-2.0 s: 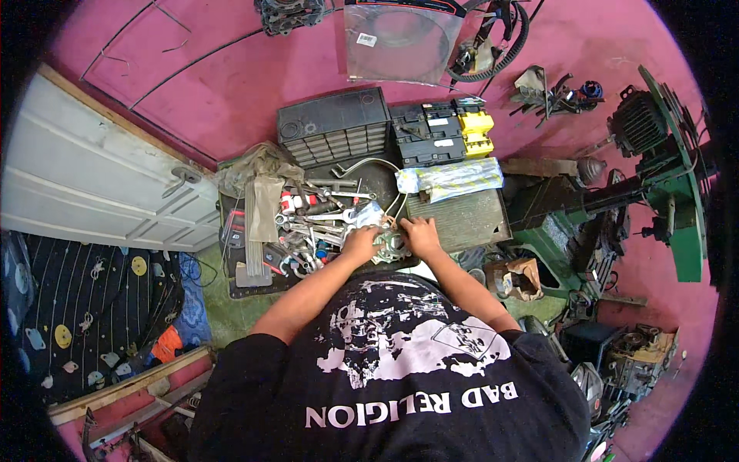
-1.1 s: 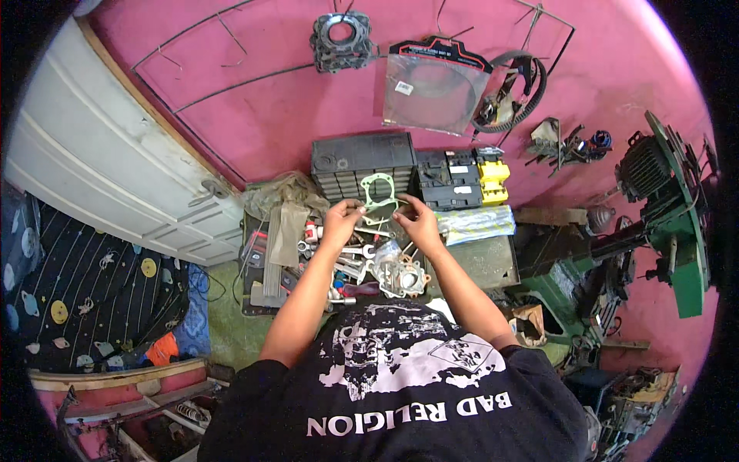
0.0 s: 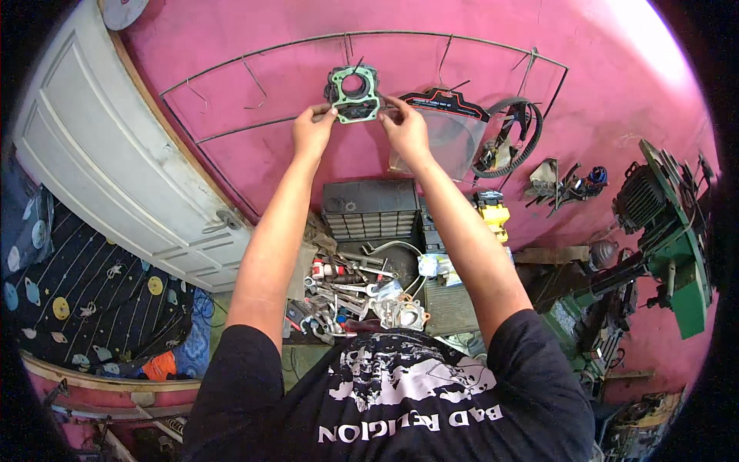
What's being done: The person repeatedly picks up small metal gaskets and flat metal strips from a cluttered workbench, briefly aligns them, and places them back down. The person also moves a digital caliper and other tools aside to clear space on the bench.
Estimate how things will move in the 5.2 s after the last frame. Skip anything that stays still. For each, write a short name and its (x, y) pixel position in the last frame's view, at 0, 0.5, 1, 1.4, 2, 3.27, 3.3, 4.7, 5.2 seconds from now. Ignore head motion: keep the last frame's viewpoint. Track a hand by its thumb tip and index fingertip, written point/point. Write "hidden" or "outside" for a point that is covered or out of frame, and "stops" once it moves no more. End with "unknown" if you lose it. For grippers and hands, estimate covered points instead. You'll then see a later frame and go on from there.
grey metal gasket: (404, 315) (404, 315) (406, 317) (402, 304) (373, 222) (357, 92) (357, 92) (357, 92) hidden
bright silver gasket: hidden hidden hidden (407, 319) (407, 319) (407, 319) (407, 319) (380, 242) (367, 103)
left hand: (333, 113)/(328, 110) (395, 307)/(393, 284) (392, 314)/(392, 304) (384, 301)/(382, 299) (364, 230)/(364, 227) (365, 198)/(364, 200) (372, 216)/(370, 219) (365, 250)/(368, 249) (347, 121)/(347, 129)
right hand: (382, 119)/(387, 102) (413, 300)/(420, 286) (419, 313)/(423, 305) (421, 292)/(425, 286) (385, 239)/(390, 229) (405, 227)/(409, 220) (409, 243)/(413, 237) (388, 268)/(397, 242) (385, 134)/(396, 106)

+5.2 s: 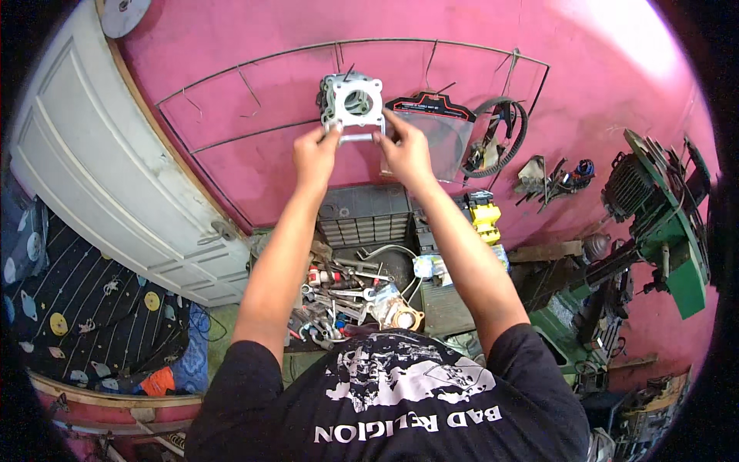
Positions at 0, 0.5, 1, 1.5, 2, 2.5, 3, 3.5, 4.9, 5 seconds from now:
bright silver gasket: (358, 109) (346, 99) (343, 100) (343, 100) (343, 100) (343, 100) hidden hidden hidden hidden
copper gasket: (403, 319) (403, 319) (403, 319) (404, 316) (381, 261) (356, 113) (343, 101) (351, 101) stops
shiny steel gasket: hidden hidden hidden hidden (397, 316) (397, 316) (397, 316) (397, 316) (362, 130) (355, 84)
left hand: (339, 127)/(339, 135) (331, 110)/(333, 114) (393, 281)/(390, 274) (393, 317)/(395, 302) (363, 274)/(364, 272) (330, 145)/(331, 148) (323, 123)/(325, 128) (376, 268)/(374, 267) (342, 157)/(339, 160) (331, 111)/(329, 115)
right hand: (377, 138)/(385, 111) (363, 118)/(369, 95) (407, 288)/(412, 276) (416, 313)/(420, 309) (400, 280)/(405, 261) (378, 137)/(384, 125) (361, 114)/(366, 107) (399, 272)/(404, 272) (384, 149)/(389, 145) (375, 107)/(380, 103)

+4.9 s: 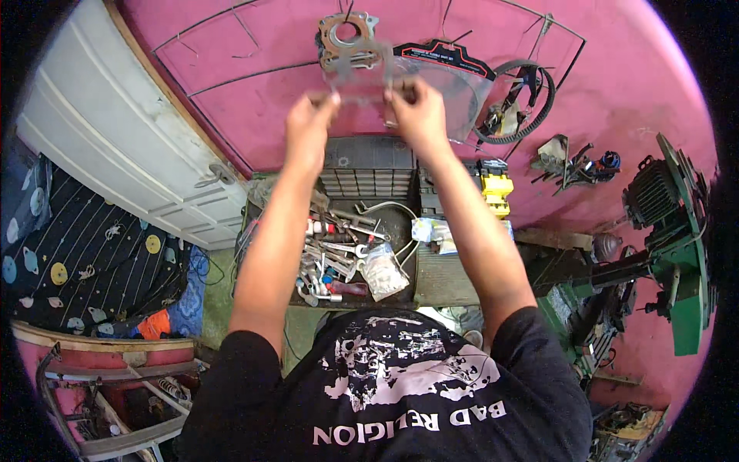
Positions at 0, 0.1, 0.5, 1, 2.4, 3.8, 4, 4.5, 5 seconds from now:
shiny steel gasket: (360, 72) (356, 22) (343, 37) (349, 48) stops
translucent beige plastic sleeve: (275, 214) (275, 214) (275, 214) (275, 214) (308, 228) (373, 240) stops
left hand: (337, 100)/(335, 103) (328, 51)/(326, 54) (322, 57)/(321, 59) (310, 189)/(308, 193) (273, 271)/(269, 271) (252, 263)/(248, 260) (270, 267)/(265, 268) (280, 274)/(272, 270) (278, 270)/(271, 269)
right hand: (387, 96)/(393, 92) (379, 50)/(387, 47) (365, 52)/(366, 51) (374, 126)/(372, 127) (339, 262)/(341, 249) (287, 282)/(290, 265) (283, 281)/(289, 262) (285, 280)/(284, 260) (302, 279)/(301, 262)

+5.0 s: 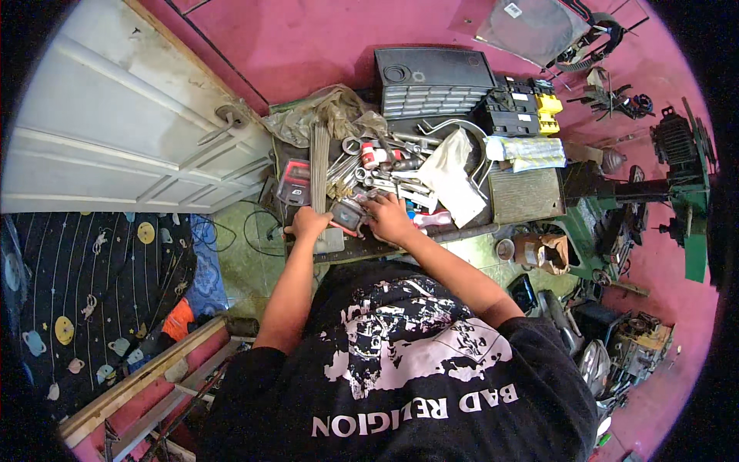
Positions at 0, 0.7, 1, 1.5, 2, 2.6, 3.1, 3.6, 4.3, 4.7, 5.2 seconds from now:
bundle of grey welding rods: (319, 177) (309, 201) (336, 223) (478, 233) (542, 194) (537, 194) (538, 203) (541, 189) (527, 200) (554, 204) (554, 208)
left hand: (330, 216)/(317, 216) (301, 242)/(296, 243) (318, 290)/(312, 289) (443, 267)/(438, 255) (521, 210)/(514, 194) (527, 209)/(525, 201) (519, 215)/(517, 202) (526, 203)/(520, 192) (528, 210)/(524, 199) (535, 216)/(534, 205) (530, 216)/(529, 206)
right hand: (371, 221)/(365, 201) (392, 210)/(385, 189) (400, 213)/(386, 186) (505, 206)/(501, 204) (571, 186)/(573, 181) (585, 197)/(602, 161) (543, 201)/(550, 199) (567, 209)/(581, 182) (583, 205)/(590, 183) (579, 218)/(585, 189) (566, 204)/(570, 202)

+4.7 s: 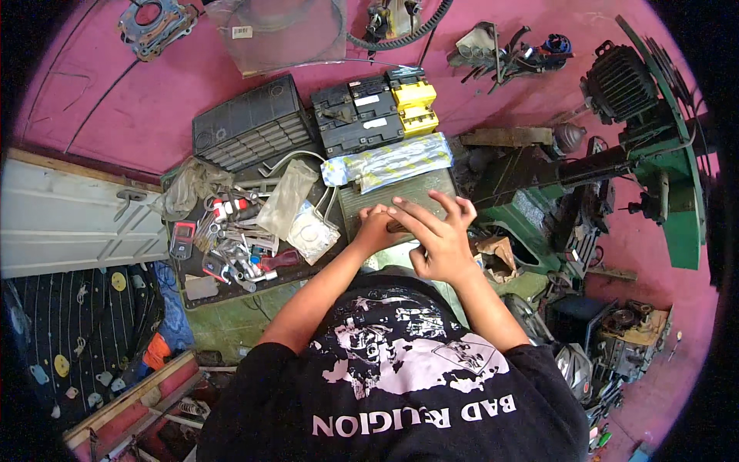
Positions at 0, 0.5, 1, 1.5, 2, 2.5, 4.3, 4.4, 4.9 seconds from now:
bundle of grey welding rods: (397, 225) (406, 228) (389, 218) (390, 225) (381, 228) (370, 228) (362, 232) (363, 234) hidden
left hand: (409, 235)/(407, 222) (400, 237)/(398, 225) (366, 240)/(357, 231) (362, 242)/(357, 228) (360, 244)/(357, 227) (349, 258)/(336, 234) (355, 254)/(331, 230) (356, 258)/(330, 232) unknown
right hand: (419, 243)/(403, 206) (409, 224)/(416, 220) (415, 191)/(411, 193) (420, 203)/(420, 206) (409, 231)/(394, 205) (385, 236)/(385, 210) stops

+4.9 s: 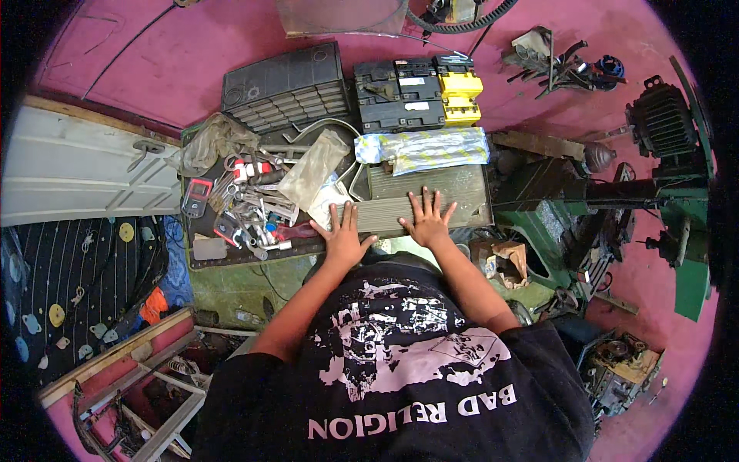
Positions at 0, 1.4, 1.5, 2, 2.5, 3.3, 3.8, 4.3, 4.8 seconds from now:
translucent beige plastic sleeve: (314, 169) (312, 170) (313, 165) (328, 218) (334, 227) (388, 212) (392, 187) stops

